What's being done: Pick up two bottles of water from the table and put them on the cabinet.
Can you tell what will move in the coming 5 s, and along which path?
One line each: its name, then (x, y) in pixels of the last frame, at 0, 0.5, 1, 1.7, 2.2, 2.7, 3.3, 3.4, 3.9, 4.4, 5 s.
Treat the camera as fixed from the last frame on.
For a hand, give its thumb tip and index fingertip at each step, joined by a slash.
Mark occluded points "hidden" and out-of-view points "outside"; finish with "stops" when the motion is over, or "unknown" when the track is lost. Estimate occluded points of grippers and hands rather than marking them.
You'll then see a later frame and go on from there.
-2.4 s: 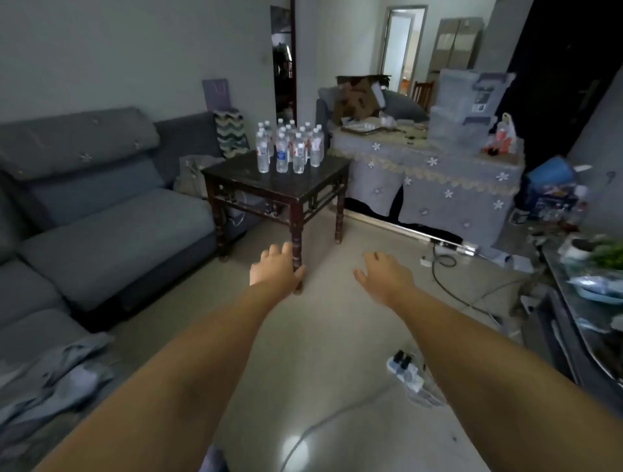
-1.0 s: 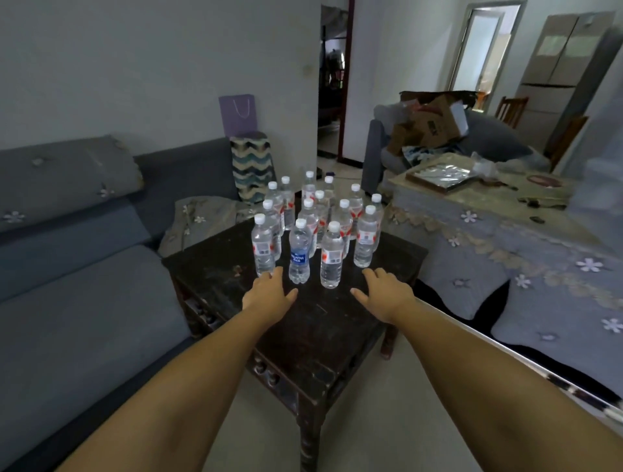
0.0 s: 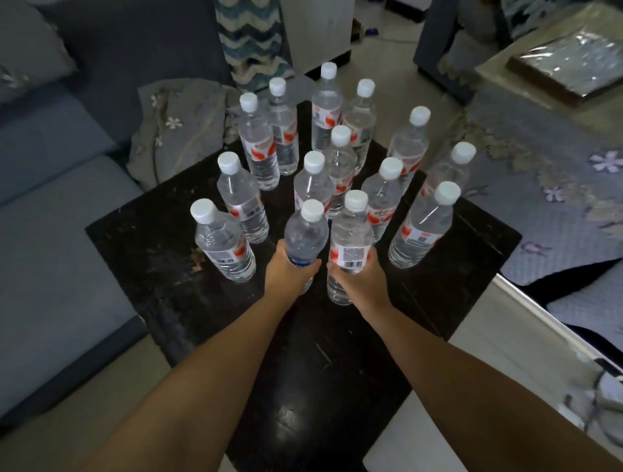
blue-label water bottle: (305, 245) (322, 295) outside hidden hidden hidden hidden hidden hidden hidden hidden
red-label water bottle with QR code: (349, 249) (407, 313) outside hidden hidden hidden hidden hidden hidden hidden hidden
left hand: (320, 263)/(294, 242) (340, 312)/(324, 281) outside unknown
right hand: (327, 268)/(351, 244) (378, 319)/(413, 299) outside unknown

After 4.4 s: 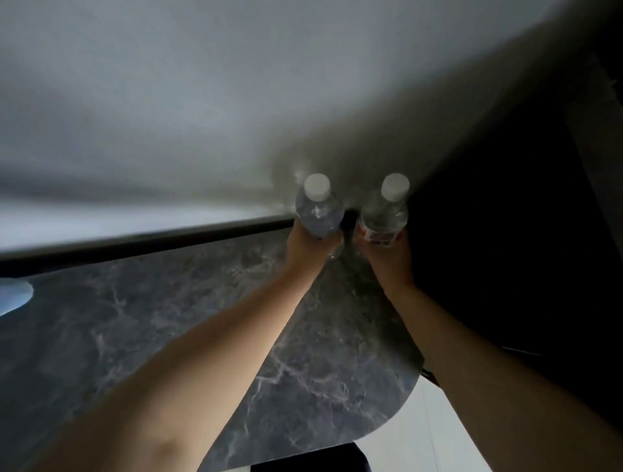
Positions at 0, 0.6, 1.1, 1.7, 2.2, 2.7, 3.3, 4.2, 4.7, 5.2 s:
blue-label water bottle: (320, 214) (332, 211) stops
left hand: (340, 237)/(328, 222) (344, 249)/(319, 214) (272, 313)/(240, 276) unknown
right hand: (351, 237)/(381, 216) (352, 261)/(385, 225) (326, 327)/(330, 288) outside unknown

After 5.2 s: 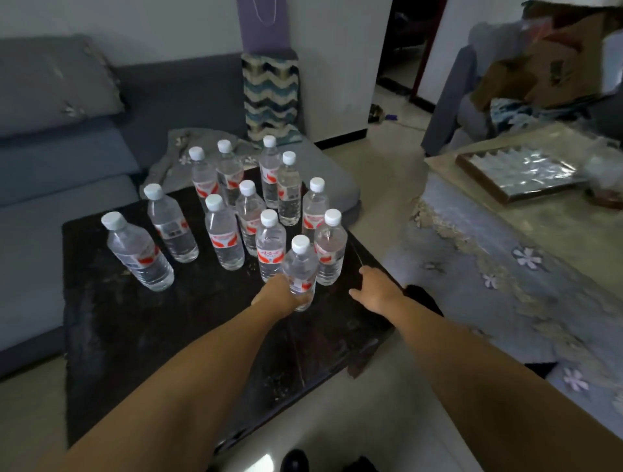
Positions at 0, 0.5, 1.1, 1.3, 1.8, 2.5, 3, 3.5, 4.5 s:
red-label water bottle: (301, 274) (297, 271) (336, 277) (375, 287) outside hidden hidden hidden hidden
red-label water bottle: (329, 248) (328, 245) (388, 270) (437, 298) outside hidden hidden hidden hidden
left hand: (317, 298)/(302, 280) (318, 277)/(286, 268) (353, 287)/(331, 270) (390, 303)/(374, 282) outside unknown
right hand: (349, 290)/(362, 270) (310, 259)/(336, 242) (368, 278)/(388, 267) (411, 298)/(435, 292) outside unknown

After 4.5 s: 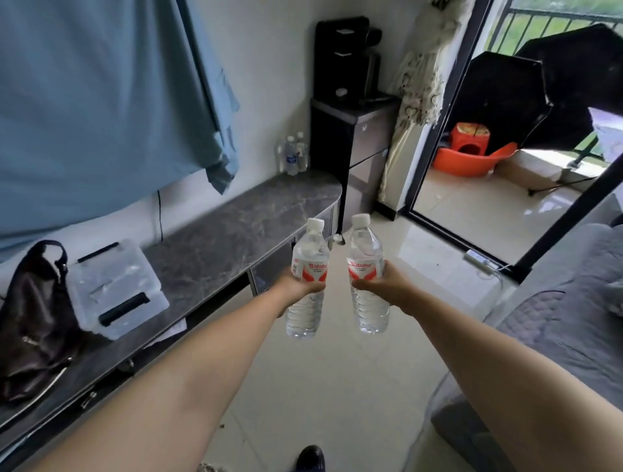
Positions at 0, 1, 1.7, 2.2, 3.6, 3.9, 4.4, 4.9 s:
red-label water bottle: (308, 277) (320, 157) (281, 155) (271, 166) (278, 134) (278, 134) hidden hidden
red-label water bottle: (367, 273) (351, 145) (302, 149) (285, 163) (284, 143) (284, 143) hidden hidden
left hand: (326, 285)/(317, 274) (333, 158)/(323, 160) (289, 155)/(281, 156) (278, 165)/(270, 165) (270, 131)/(256, 131) (254, 146)/(241, 152) (277, 231)/(258, 247) (327, 363)/(322, 411)
right hand: (350, 283)/(354, 270) (344, 149)/(348, 147) (296, 151)/(304, 151) (278, 165)/(286, 163) (275, 133)/(274, 133) (259, 142)/(253, 144) (265, 214)/(251, 218) (286, 331)/(268, 340)

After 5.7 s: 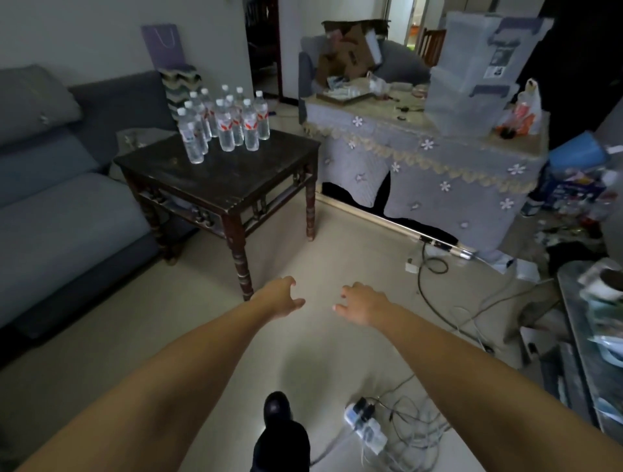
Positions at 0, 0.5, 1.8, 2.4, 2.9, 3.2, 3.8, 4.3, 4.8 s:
red-label water bottle: (191, 137) (191, 137) (191, 137) (182, 134) (186, 138) (192, 145) (267, 140) (347, 144) (387, 198)
red-label water bottle: (197, 129) (197, 129) (197, 129) (197, 129) (201, 130) (215, 134) (295, 131) (374, 148) (388, 228)
left hand: (303, 299)/(290, 283) (284, 195)/(276, 187) (206, 139)/(189, 147) (193, 137)/(180, 139) (196, 141)/(182, 144) (202, 145)/(189, 151) (276, 143)/(266, 146) (353, 151)/(353, 152) (383, 208)/(392, 209)
right hand: (334, 303)/(344, 294) (314, 198)/(323, 197) (225, 135)/(225, 135) (192, 139)/(200, 130) (197, 135)/(203, 133) (212, 139)/(214, 136) (289, 136)/(295, 133) (365, 151)/(376, 152) (380, 225)/(399, 237)

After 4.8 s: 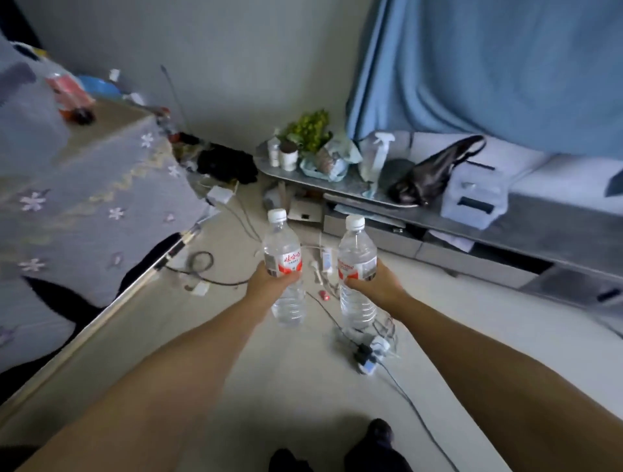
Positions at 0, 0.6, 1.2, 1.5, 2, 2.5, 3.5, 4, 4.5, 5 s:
red-label water bottle: (284, 267) (577, 321) outside outside outside outside outside outside stops
red-label water bottle: (357, 272) outside outside outside outside outside outside outside stops
left hand: (304, 275)/(291, 265) (576, 332)/(539, 312) outside outside outside outside outside outside outside outside
right hand: (343, 283)/(352, 265) outside outside outside outside outside outside outside outside outside

